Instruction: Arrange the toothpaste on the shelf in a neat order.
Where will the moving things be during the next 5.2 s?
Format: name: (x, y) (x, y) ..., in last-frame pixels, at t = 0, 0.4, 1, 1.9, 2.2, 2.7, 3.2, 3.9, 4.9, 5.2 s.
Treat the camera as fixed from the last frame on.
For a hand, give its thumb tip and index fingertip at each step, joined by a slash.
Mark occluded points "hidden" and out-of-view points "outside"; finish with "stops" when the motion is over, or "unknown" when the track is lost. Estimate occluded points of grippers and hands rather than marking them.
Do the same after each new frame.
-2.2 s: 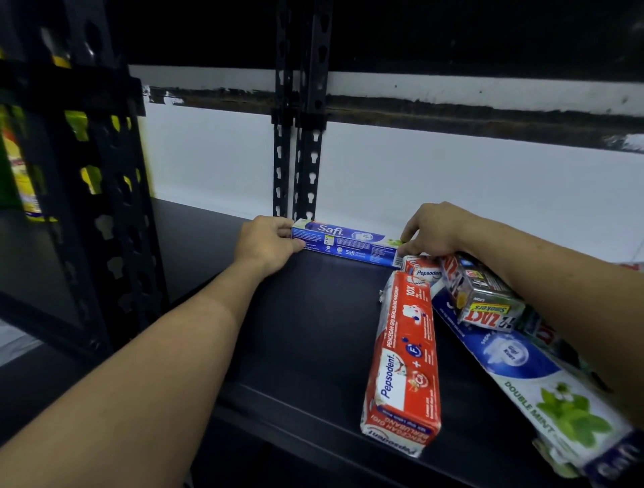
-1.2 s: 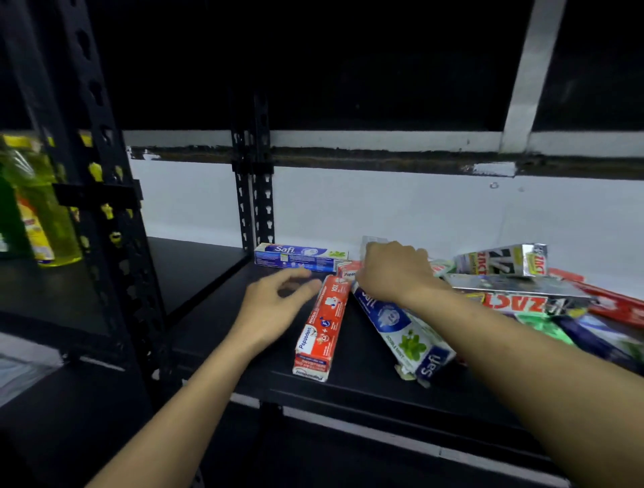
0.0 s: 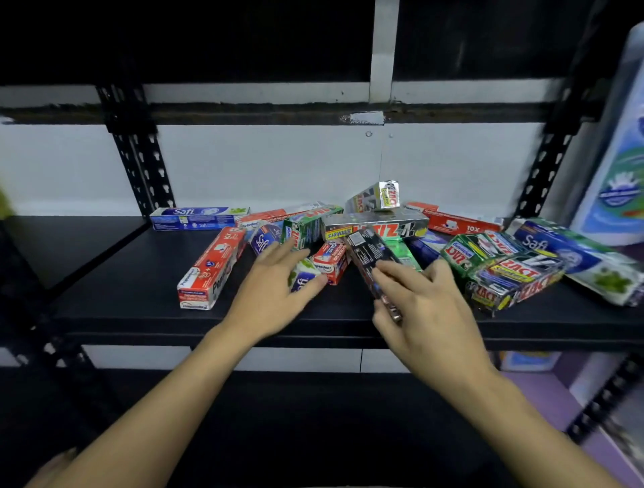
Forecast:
blue Safi toothpaste box: (282, 254) (279, 257) (268, 271) (261, 276) (238, 266) (138, 216) (144, 263) (185, 255) (201, 257) (199, 252)
red Pepsodent toothpaste box: (213, 266) (213, 266) (213, 266) (213, 266) (213, 266) (213, 266) (214, 261) (261, 268) (231, 274) (231, 274)
red and blue Pepsodent toothpaste box: (277, 217) (277, 217) (277, 217) (277, 217) (277, 217) (277, 217) (277, 217) (277, 217) (261, 228) (259, 235)
silver Zact Smokers toothpaste box: (374, 264) (371, 269) (367, 277) (386, 277) (386, 277) (386, 277) (386, 277) (386, 277) hidden hidden
left hand: (325, 276)/(311, 246) (317, 282)/(306, 257) (280, 300)/(259, 262) (265, 301)/(259, 275) (222, 263)/(230, 253) (106, 220)/(114, 212) (159, 279)/(152, 266) (188, 269)/(183, 251) (166, 238)/(156, 225) (163, 233)/(150, 224)
right hand: (382, 302)/(380, 276) (366, 301)/(377, 281) (342, 285)/(356, 267) (299, 284)/(303, 265) (290, 281)/(295, 264) (221, 286)/(223, 263) (196, 298)/(190, 266) (273, 300)/(254, 266) (243, 226)/(244, 215) (240, 220)/(255, 230)

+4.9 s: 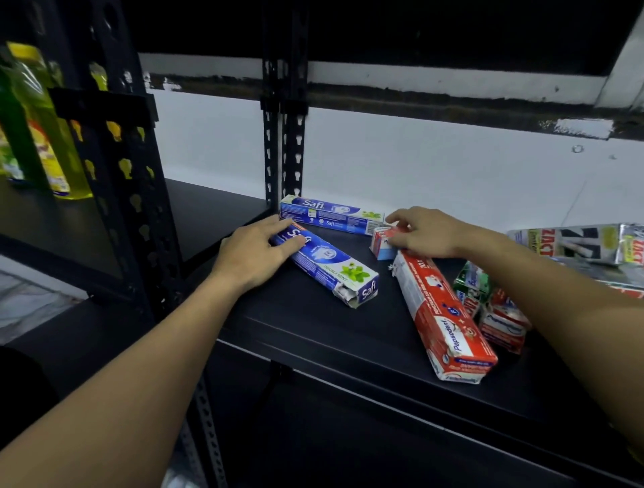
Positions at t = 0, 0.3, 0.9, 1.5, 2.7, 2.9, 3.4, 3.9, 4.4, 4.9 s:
blue Safi toothpaste box: (326, 262) (323, 254) (326, 232) (326, 229) stops
red and blue Pepsodent toothpaste box: (394, 241) (401, 254) (415, 258) stops
left hand: (303, 234)/(291, 216) (299, 228)/(283, 213) (306, 215)/(277, 208) (290, 215)/(280, 206) (287, 215)/(272, 204) (286, 216)/(275, 206) (287, 217)/(276, 206) (288, 211)/(277, 204) (291, 214)/(280, 205) (289, 208)/(281, 201)
right hand: (388, 239)/(386, 225) (400, 235)/(405, 248) (357, 254)/(384, 250) (364, 235)/(378, 243) (361, 242)/(380, 241) (365, 241)/(379, 238) (371, 238)/(383, 240) (371, 234)/(386, 239) (365, 229)/(381, 235) (376, 228)/(392, 229)

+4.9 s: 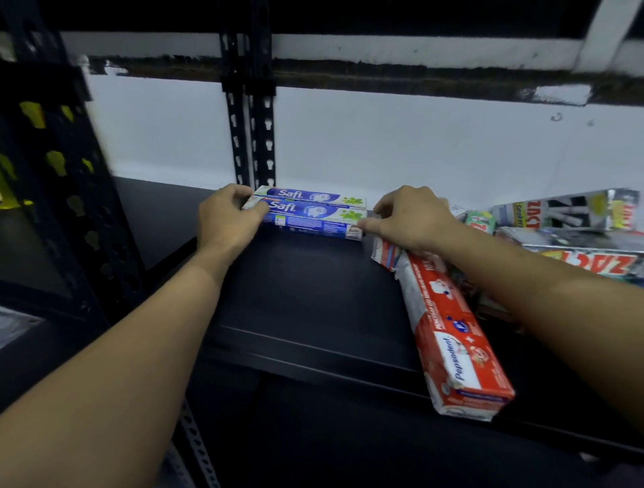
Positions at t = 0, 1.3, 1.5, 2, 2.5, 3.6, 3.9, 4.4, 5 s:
left hand: (261, 201)/(252, 194) (509, 320)/(482, 275) (555, 311)/(529, 267) outside outside outside outside outside unknown
right hand: (357, 215)/(373, 214) outside/(601, 332) outside outside outside outside outside outside outside

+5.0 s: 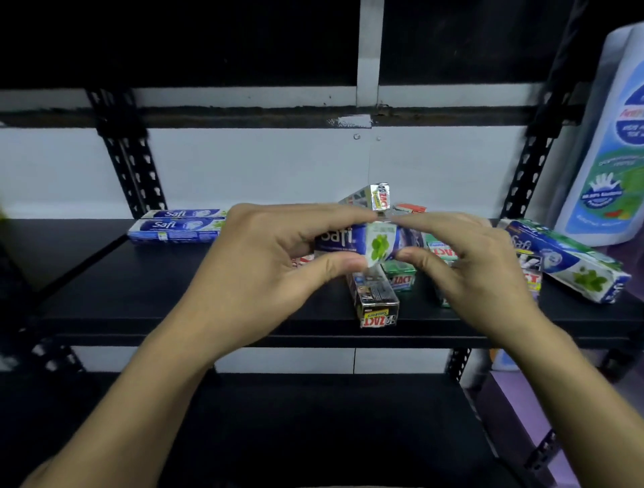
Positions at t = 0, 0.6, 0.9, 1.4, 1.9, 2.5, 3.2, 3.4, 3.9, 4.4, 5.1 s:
blue Safi toothpaste box: (364, 242) (149, 284) (172, 278) (183, 276) (179, 263) (172, 252) (168, 247) (167, 246) (165, 246) stops
left hand: (368, 260)/(374, 211) (163, 301)/(163, 263) (196, 315)/(199, 296) (132, 248)/(129, 236) (134, 248)/(128, 247) (134, 248)/(122, 242) (133, 249)/(110, 240) (133, 248)/(113, 238) (131, 249)/(118, 238) (128, 244)/(116, 238) (127, 254)/(116, 239)
right hand: (398, 249)/(395, 218) (190, 279)/(180, 258) (230, 292)/(217, 281) (185, 314)/(212, 283) (205, 273)/(213, 229) (211, 254)/(233, 221) (214, 249)/(228, 232) (213, 249)/(230, 236) (215, 247)/(229, 235) stops

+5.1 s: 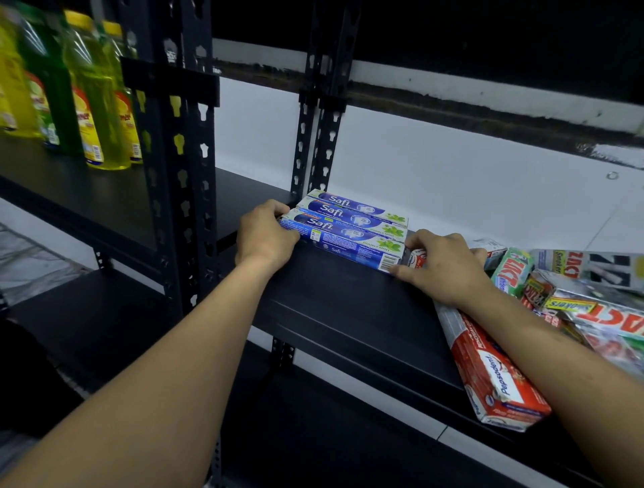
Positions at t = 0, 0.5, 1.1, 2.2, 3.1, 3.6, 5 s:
blue Safi toothpaste box: hidden hidden hidden outside outside outside (351, 282)
left hand: (293, 232)/(288, 212) (296, 229)/(292, 212) (337, 252)/(332, 228) outside outside outside (312, 274)/(310, 240)
right hand: (389, 260)/(406, 242) (389, 261)/(407, 244) (479, 280)/(487, 257) outside outside outside (403, 300)/(414, 265)

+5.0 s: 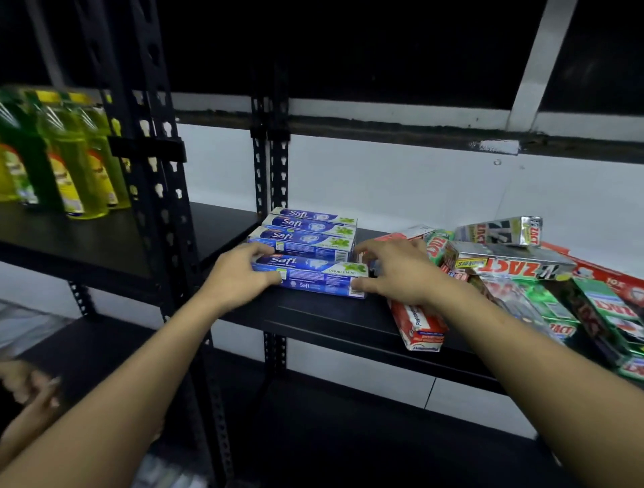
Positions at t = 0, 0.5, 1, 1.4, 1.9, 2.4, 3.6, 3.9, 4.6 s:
blue Safi toothpaste box: (310, 275) (295, 262) (296, 259) (296, 259) (294, 261) (295, 262) (298, 261) (300, 261) (318, 264)
red Pepsodent toothpaste box: (416, 318) (416, 318) (416, 318) (416, 318) (416, 318) (416, 318) (416, 318) (416, 318) (420, 302)
left hand: (279, 274)/(274, 248) (255, 249)/(245, 244) (253, 247)/(240, 242) (253, 246)/(241, 242) (254, 247)/(242, 241) (254, 247)/(241, 241) (255, 247)/(242, 242) (258, 250)/(247, 239) (469, 339)/(429, 280)
right hand: (349, 280)/(356, 254) (333, 271)/(357, 270) (342, 268)/(346, 265) (343, 270)/(353, 259) (342, 272)/(351, 263) (344, 272)/(350, 261) (349, 271)/(349, 254) (417, 272)/(413, 253) (434, 280)/(428, 267)

